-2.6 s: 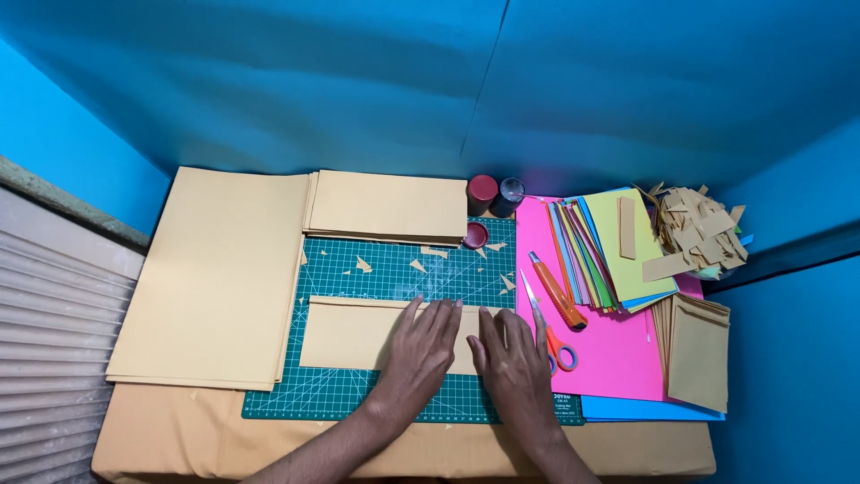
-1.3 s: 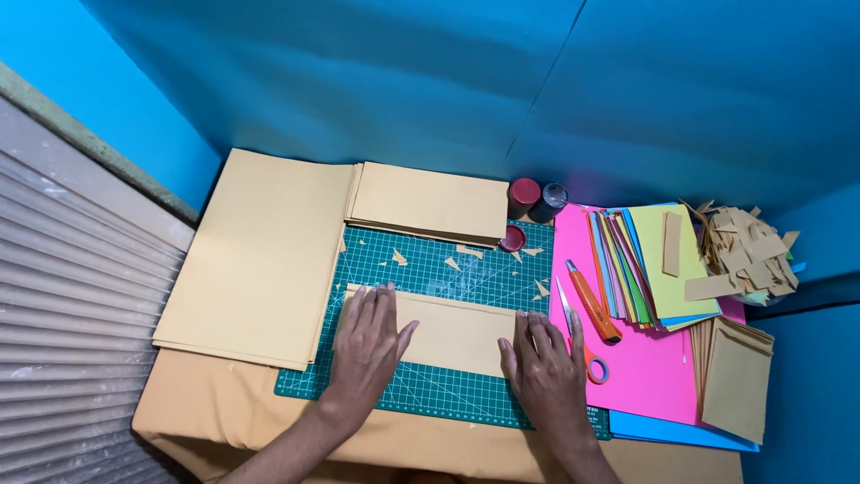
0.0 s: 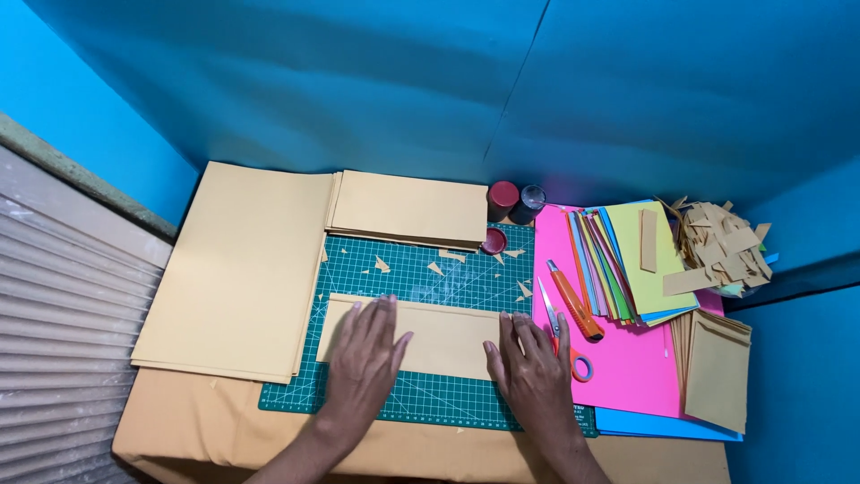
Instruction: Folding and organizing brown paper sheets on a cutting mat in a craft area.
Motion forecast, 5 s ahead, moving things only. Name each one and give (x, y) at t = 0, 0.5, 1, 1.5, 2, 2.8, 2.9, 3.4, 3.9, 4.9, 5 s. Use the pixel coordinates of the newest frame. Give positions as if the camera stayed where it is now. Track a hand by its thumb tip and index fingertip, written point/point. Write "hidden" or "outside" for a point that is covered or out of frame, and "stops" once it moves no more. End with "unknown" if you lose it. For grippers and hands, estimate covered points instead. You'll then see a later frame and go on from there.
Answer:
folded brown paper sheet: (426, 337) (425, 339) (425, 339) (424, 338) (426, 339) (425, 340) (425, 342) (424, 338) (421, 328) (439, 283) (440, 284)
left hand: (411, 342)/(391, 295) (400, 335)/(391, 288) (432, 343)/(429, 301) (362, 328)/(343, 291) (486, 348)/(487, 310) (359, 326)/(354, 289) (379, 325)/(381, 288) (381, 307)/(394, 298) (394, 293)/(396, 272) (424, 278)/(370, 208) (425, 278)/(378, 207)
right hand: (488, 348)/(503, 317) (488, 347)/(503, 318) (489, 347)/(503, 317) (488, 351)/(503, 315) (490, 349)/(504, 318) (489, 349)/(504, 317) (490, 347)/(508, 316) (442, 323)/(439, 297) (448, 302)/(440, 295) (466, 269)/(473, 247) (461, 269)/(469, 249)

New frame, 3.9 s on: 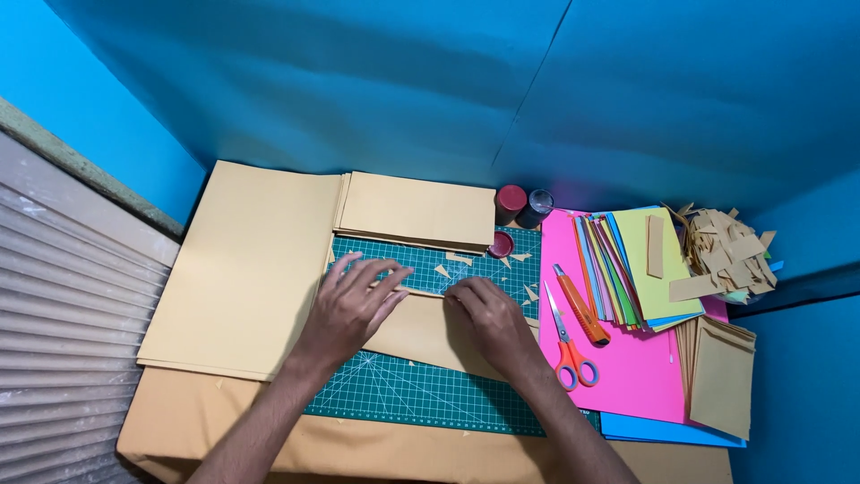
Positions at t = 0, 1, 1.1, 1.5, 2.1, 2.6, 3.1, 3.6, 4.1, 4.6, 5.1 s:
folded brown paper sheet: (429, 331) (447, 286) (448, 287) (443, 282) (436, 287) (433, 289) (430, 292) (435, 287) (423, 274) (410, 271) (431, 321)
left hand: (402, 295)/(404, 274) (433, 281)/(380, 210) (434, 281)/(387, 209) (430, 272)/(420, 247) (440, 280)/(423, 237) (463, 315)/(422, 232) (450, 313)/(415, 234) (440, 293)/(417, 239) (435, 278)/(402, 237) (427, 262)/(358, 225) (449, 301)/(453, 284)
right hand: (455, 305)/(447, 298) (474, 273)/(480, 251) (469, 273)/(477, 252) (477, 270)/(480, 253) (471, 283)/(479, 260) (464, 288)/(464, 272) (456, 292)/(450, 276) (465, 285)/(466, 268) (462, 287)/(464, 262) (453, 296)/(454, 276) (465, 305)/(456, 296)

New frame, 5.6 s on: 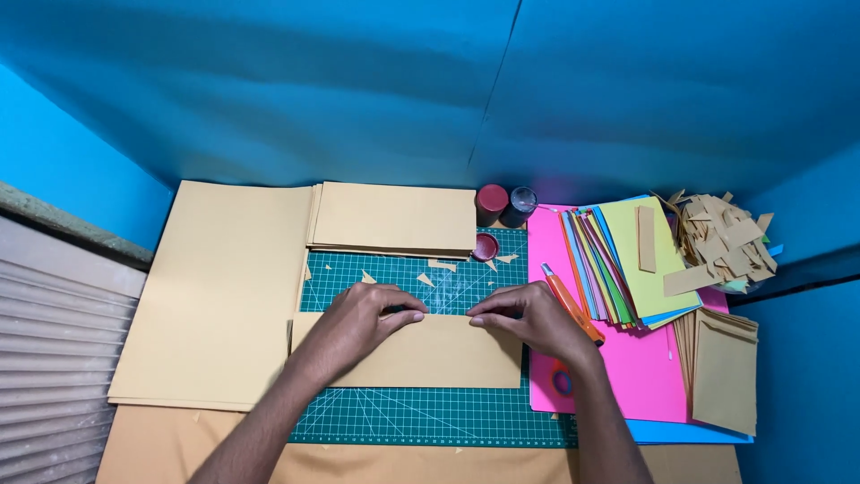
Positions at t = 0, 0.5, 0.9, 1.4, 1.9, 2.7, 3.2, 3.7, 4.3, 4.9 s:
folded brown paper sheet: (407, 350) (416, 343) (414, 348) (414, 349) (414, 352) (414, 350) (416, 348) (414, 349) (418, 324) (421, 328)
left hand: (419, 317)/(427, 314) (415, 313)/(425, 309) (412, 332)/(427, 306) (393, 333)/(420, 302) (374, 365)/(365, 313) (402, 365)/(410, 315) (369, 370)/(347, 311) (370, 362)/(355, 319) (378, 300)/(382, 290) (423, 304)/(421, 298)
right hand: (474, 321)/(465, 313) (474, 321)/(464, 299) (436, 375)/(436, 325) (440, 370)/(437, 322) (442, 372)/(443, 320) (471, 364)/(494, 309) (472, 364)/(494, 310) (470, 359)/(470, 292) (447, 296)/(440, 285) (438, 299)/(435, 298)

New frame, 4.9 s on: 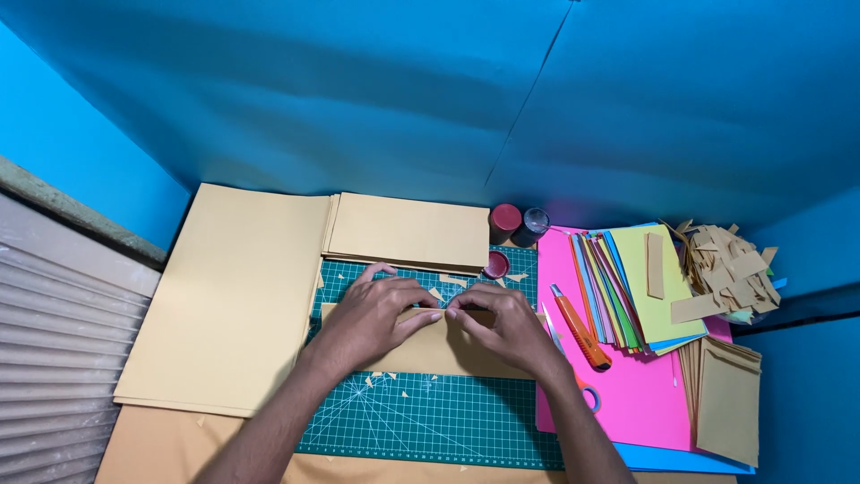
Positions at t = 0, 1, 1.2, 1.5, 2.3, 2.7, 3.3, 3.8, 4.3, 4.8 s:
folded brown paper sheet: (433, 343) (445, 351) (444, 348) (429, 351) (369, 333) (368, 330) (377, 326) (381, 331) (381, 332) (382, 339)
left hand: (437, 319)/(434, 313) (346, 317)/(349, 322) (357, 309)/(359, 299) (447, 330)/(445, 318) (374, 301)/(371, 306) (377, 300)/(376, 303) (396, 299)/(399, 292) (432, 308)/(436, 296) (434, 302)/(442, 294) (430, 308)/(443, 300)
right hand: (450, 315)/(447, 314) (470, 318)/(467, 326) (467, 318)/(464, 324) (456, 323)/(453, 327) (482, 318)/(478, 319) (500, 288)/(493, 291) (486, 314)/(482, 294) stops

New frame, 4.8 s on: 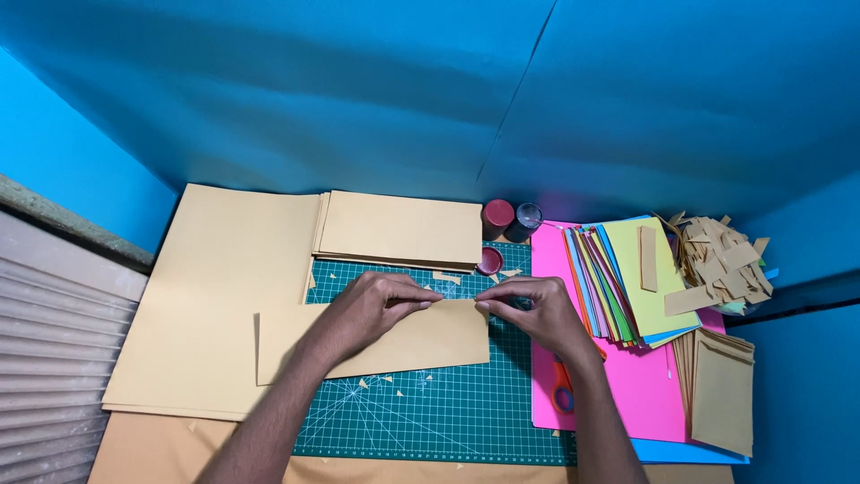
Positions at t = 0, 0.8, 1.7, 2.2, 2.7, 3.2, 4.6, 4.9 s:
folded brown paper sheet: (375, 337) (395, 331) stops
left hand: (423, 305)/(436, 297) (437, 306)/(454, 302) (440, 310)/(456, 305) (445, 316)/(459, 314) (440, 319)/(457, 305) stops
right hand: (484, 306)/(476, 295) (502, 306)/(490, 297) (499, 305)/(490, 296) (498, 305)/(488, 291) (447, 343)/(456, 295) (470, 367)/(468, 305) (441, 380)/(473, 303) (464, 416)/(496, 337)

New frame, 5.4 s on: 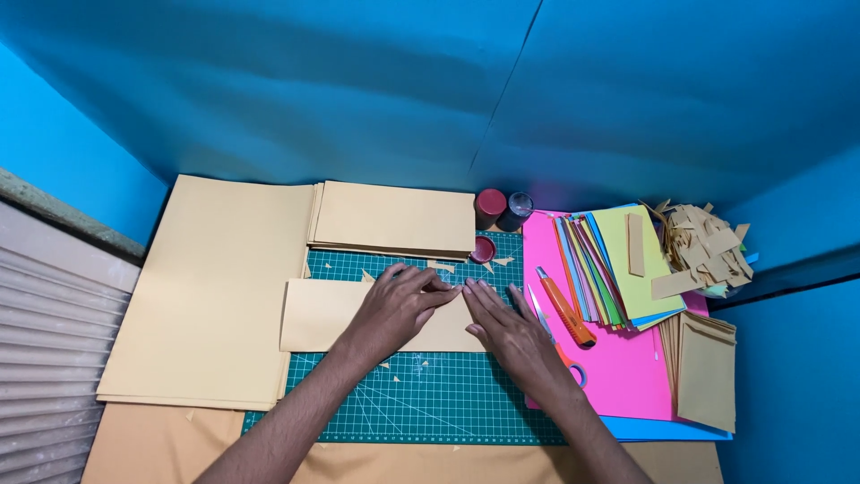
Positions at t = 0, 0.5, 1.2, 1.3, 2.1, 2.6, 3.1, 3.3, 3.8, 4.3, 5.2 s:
left hand: (438, 305)/(453, 301) (439, 307)/(454, 303) (466, 351)/(460, 298) (464, 352)/(461, 297) (452, 352)/(455, 300) (428, 352)/(436, 298) (354, 351)/(362, 296) (333, 345)/(346, 293) (309, 346)/(322, 289) (351, 329)/(354, 280) (313, 339)/(323, 292)
right hand: (466, 328)/(457, 292) (471, 349)/(463, 298) (471, 351)/(464, 297) (472, 351)/(464, 298) (472, 351)/(463, 297) (473, 351)/(463, 300) (473, 353)/(463, 302) (474, 354)/(462, 302) (474, 353)/(463, 303) (489, 350)/(481, 302) (490, 351)/(481, 300)

